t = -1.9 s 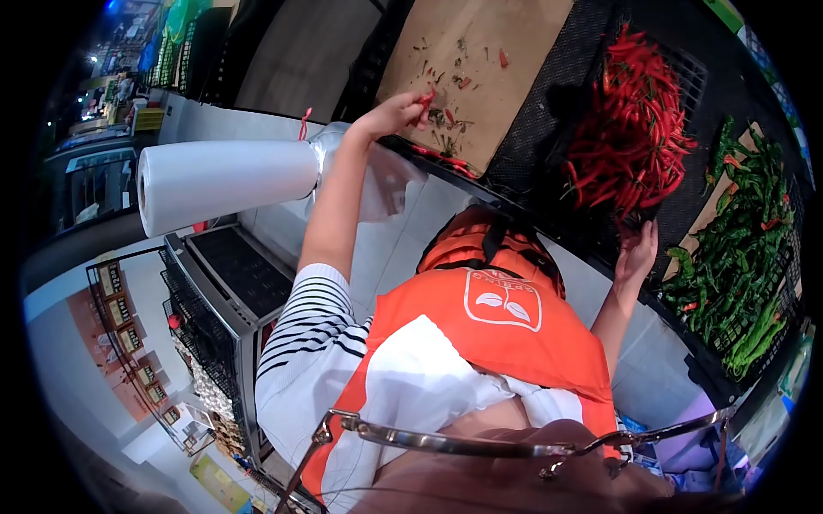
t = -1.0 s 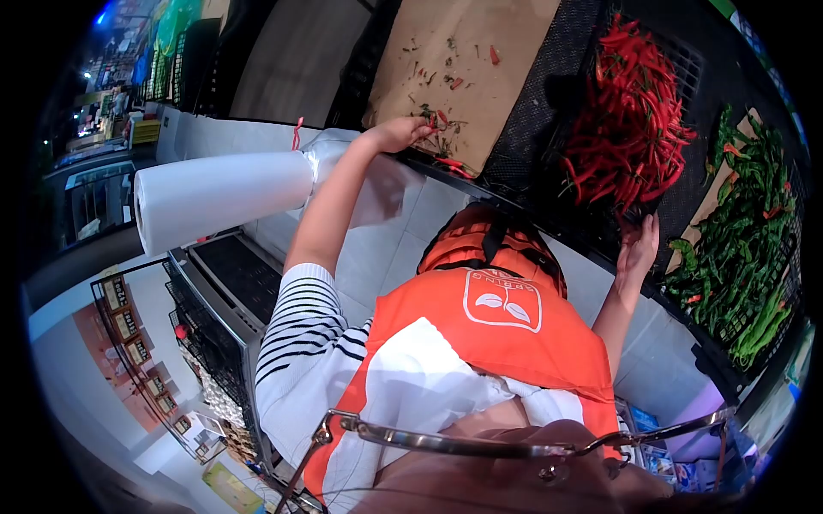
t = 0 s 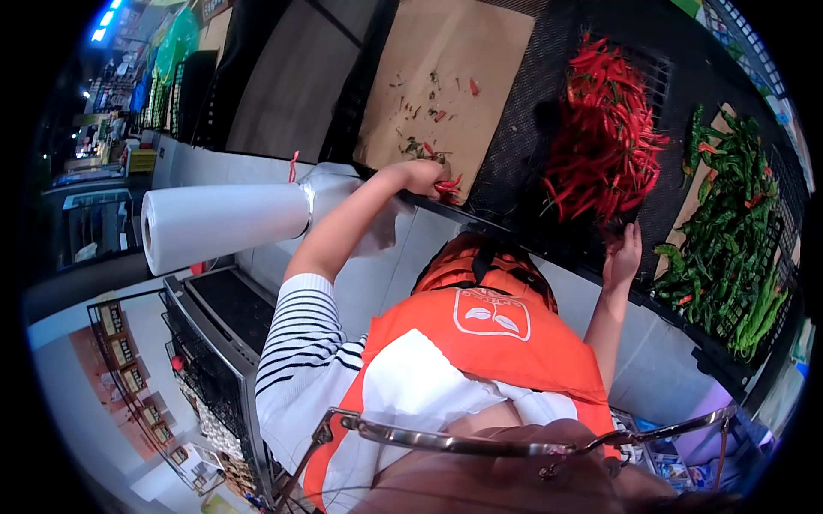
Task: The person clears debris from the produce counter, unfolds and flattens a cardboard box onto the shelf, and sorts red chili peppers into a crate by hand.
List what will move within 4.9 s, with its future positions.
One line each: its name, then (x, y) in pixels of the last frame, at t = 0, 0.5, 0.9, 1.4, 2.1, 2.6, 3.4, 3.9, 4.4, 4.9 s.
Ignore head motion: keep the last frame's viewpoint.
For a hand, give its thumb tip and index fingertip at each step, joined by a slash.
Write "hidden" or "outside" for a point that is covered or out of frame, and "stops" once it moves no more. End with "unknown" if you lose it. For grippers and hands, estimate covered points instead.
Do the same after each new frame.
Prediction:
brown cardboard sheet: (444, 96) (444, 96) (444, 96) (444, 96) (444, 96) (444, 96) (444, 96) (439, 92) (459, 71) (611, 198)
handful of red chili peppers: (447, 188) (606, 44) (629, 76) hidden hidden hidden hidden hidden hidden hidden
left hand: (436, 197)/(435, 186) (615, 77)/(601, 59) (636, 74)/(615, 50) (528, 80)/(522, 80) (544, 190)/(545, 174) (551, 195)/(540, 170) (320, 222)/(316, 212) (320, 212)/(321, 202) (317, 251)/(318, 241) (386, 336)/(388, 331)
right hand: (630, 226)/(628, 212) (633, 225)/(629, 210) (632, 225)/(628, 210) (630, 224)/(629, 211) (627, 218)/(622, 214) (629, 216)/(623, 214) (473, 147)/(485, 146) (483, 128)/(483, 123) (528, 107)/(523, 94) (667, 307)/(668, 285)

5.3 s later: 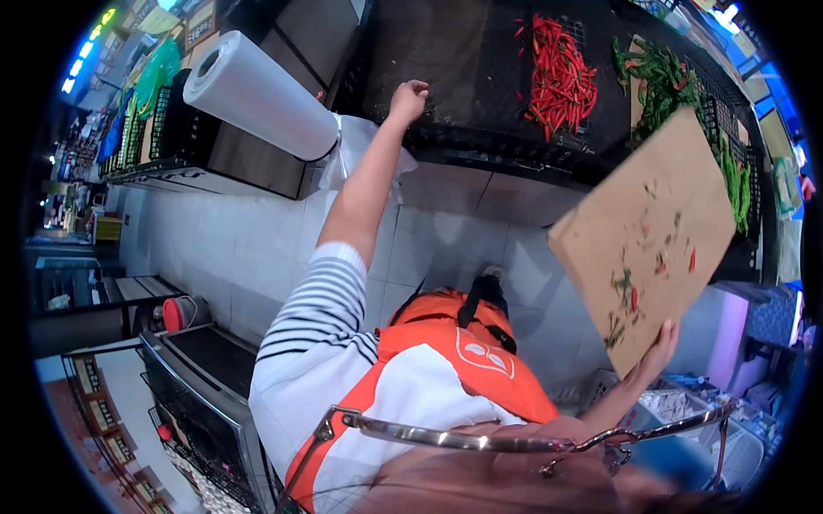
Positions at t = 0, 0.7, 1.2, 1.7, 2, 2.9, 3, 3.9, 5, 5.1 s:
brown cardboard sheet: (647, 240) (630, 362) (629, 376) (625, 377) (627, 381) (626, 381) (626, 382) (606, 392) (544, 444) (539, 458)
left hand: (428, 91)/(425, 89) (431, 116)/(427, 105) (451, 122)/(456, 119) (451, 125)/(447, 122) (457, 101)/(449, 105) (468, 123)/(465, 104) (471, 125)/(467, 111) (521, 95)/(512, 103) (552, 466)/(555, 471) (550, 487)/(553, 492)
right hand: (669, 322)/(671, 310) (600, 435)/(605, 430) (593, 448)/(602, 443) (595, 446)/(598, 439) (590, 448)/(599, 442) (594, 447)/(598, 439) (593, 447)/(598, 440) (583, 447)/(586, 441) (514, 468)/(518, 468) (510, 482)/(513, 481)

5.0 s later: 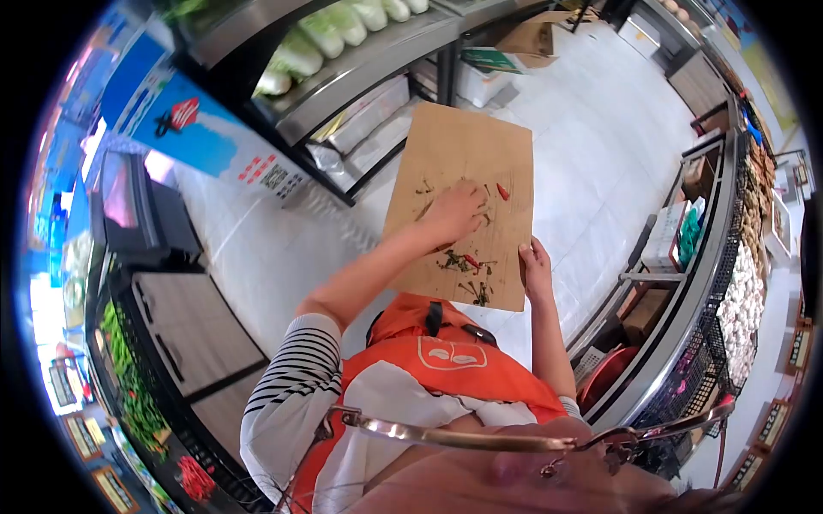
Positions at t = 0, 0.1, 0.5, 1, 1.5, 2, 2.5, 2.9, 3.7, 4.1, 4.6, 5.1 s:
brown cardboard sheet: (463, 202) (477, 180) (528, 110) (532, 66) (532, 50) (532, 50) hidden hidden hidden hidden hidden hidden
left hand: (480, 217)/(480, 200) (502, 179)/(503, 164) (451, 28)/(452, 30) (478, 9)/(478, 10) outside/(544, 1) outside outside (686, 2)/(691, 6) (653, 14)/(650, 13) outside outside outside
right hand: (523, 246)/(518, 233) (538, 215)/(533, 204) (576, 120)/(573, 118) (572, 60)/(568, 58) (574, 51)/(569, 60) (636, 91)/(632, 91) (654, 157)/(649, 167) (672, 100)/(668, 103) (689, 88)/(687, 90) (656, 27)/(654, 29) (615, 3)/(612, 4) (581, 4)/(579, 5)

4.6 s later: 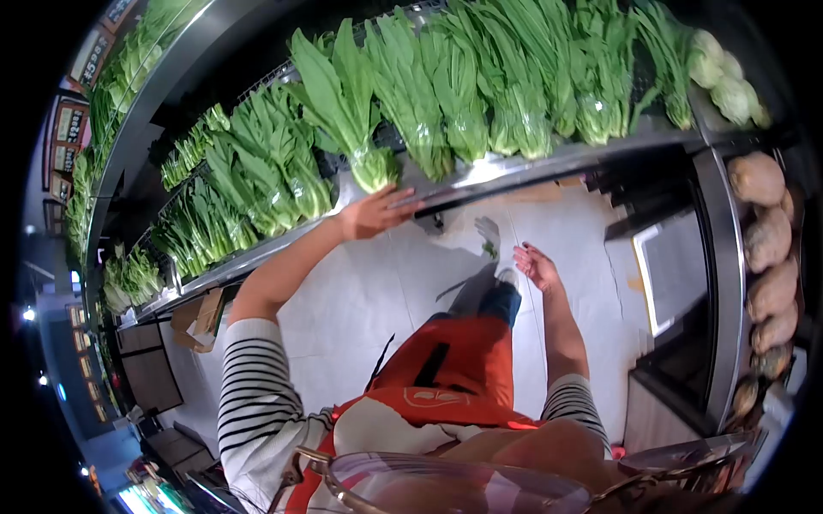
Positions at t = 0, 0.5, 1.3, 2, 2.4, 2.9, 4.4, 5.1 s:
flattened yellow cardboard box: hidden hidden hidden (537, 251) (513, 355) (360, 473) (208, 496) (188, 483)
left hand: (388, 223)/(412, 213) (393, 218)/(397, 215) (393, 217)/(396, 216) (391, 221)/(398, 217) (402, 347)/(384, 327) (308, 512)/(304, 498) outside (204, 495)/(198, 496)
right hand: (530, 250)/(523, 243) (494, 179)/(490, 176) (497, 169)/(495, 166) (563, 288)/(558, 280) (556, 375)/(551, 362) (442, 450)/(434, 449) (215, 459)/(210, 443) (179, 466)/(180, 463)

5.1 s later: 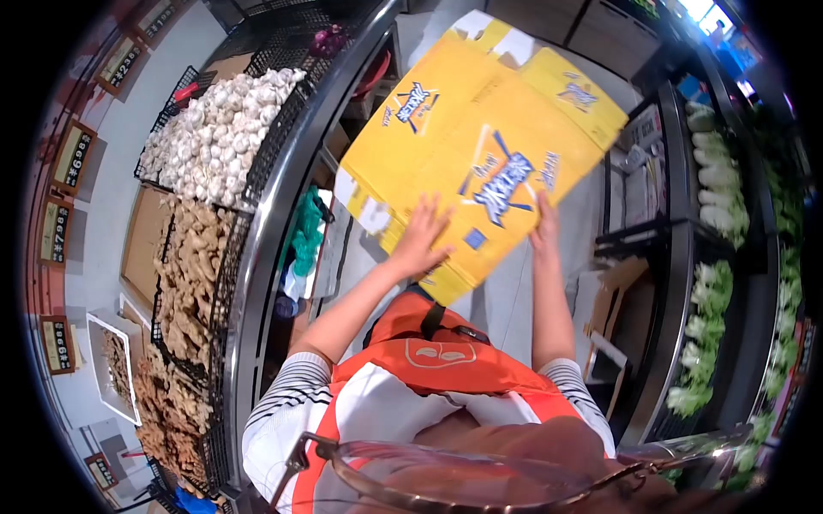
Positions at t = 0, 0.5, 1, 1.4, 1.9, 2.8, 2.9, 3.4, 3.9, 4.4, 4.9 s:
flattened yellow cardboard box: (478, 148) (510, 60) (534, 4) outside outside outside outside outside outside outside outside
left hand: (450, 244)/(450, 208) (439, 33)/(440, 40) (506, 6)/(500, 10) outside outside outside outside outside outside outside outside
right hand: (541, 194)/(536, 184) (588, 112)/(581, 108) (545, 0)/outside outside outside outside outside outside outside outside outside

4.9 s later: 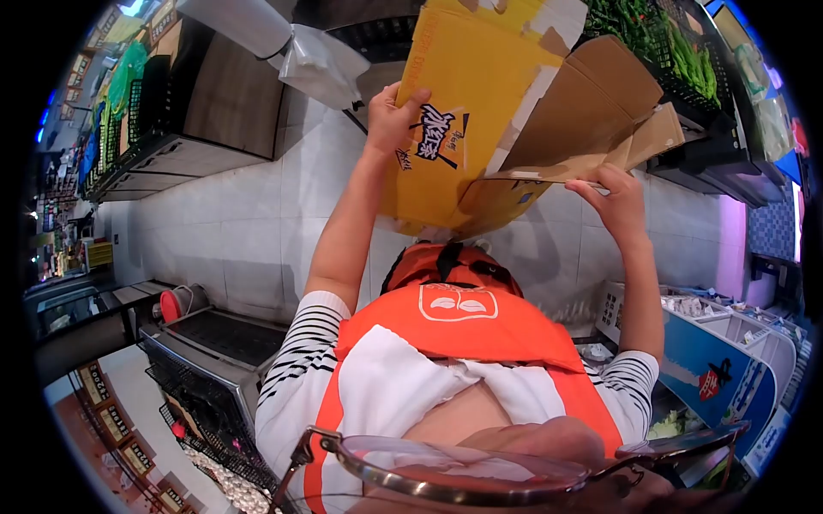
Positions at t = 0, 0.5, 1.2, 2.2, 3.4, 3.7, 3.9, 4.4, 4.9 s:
flattened yellow cardboard box: (508, 116) (522, 98) (510, 134) (517, 84) outside outside outside outside outside
left hand: (426, 89)/(425, 89) (460, 95)/(448, 93) (480, 113)/(470, 114) (340, 10)/(344, 13) (483, 18)/outside outside outside outside (326, 13)/(312, 13)
right hand: (572, 185)/(588, 183) (572, 161)/(589, 154) (486, 200)/(489, 178) (610, 194)/(600, 191) unknown

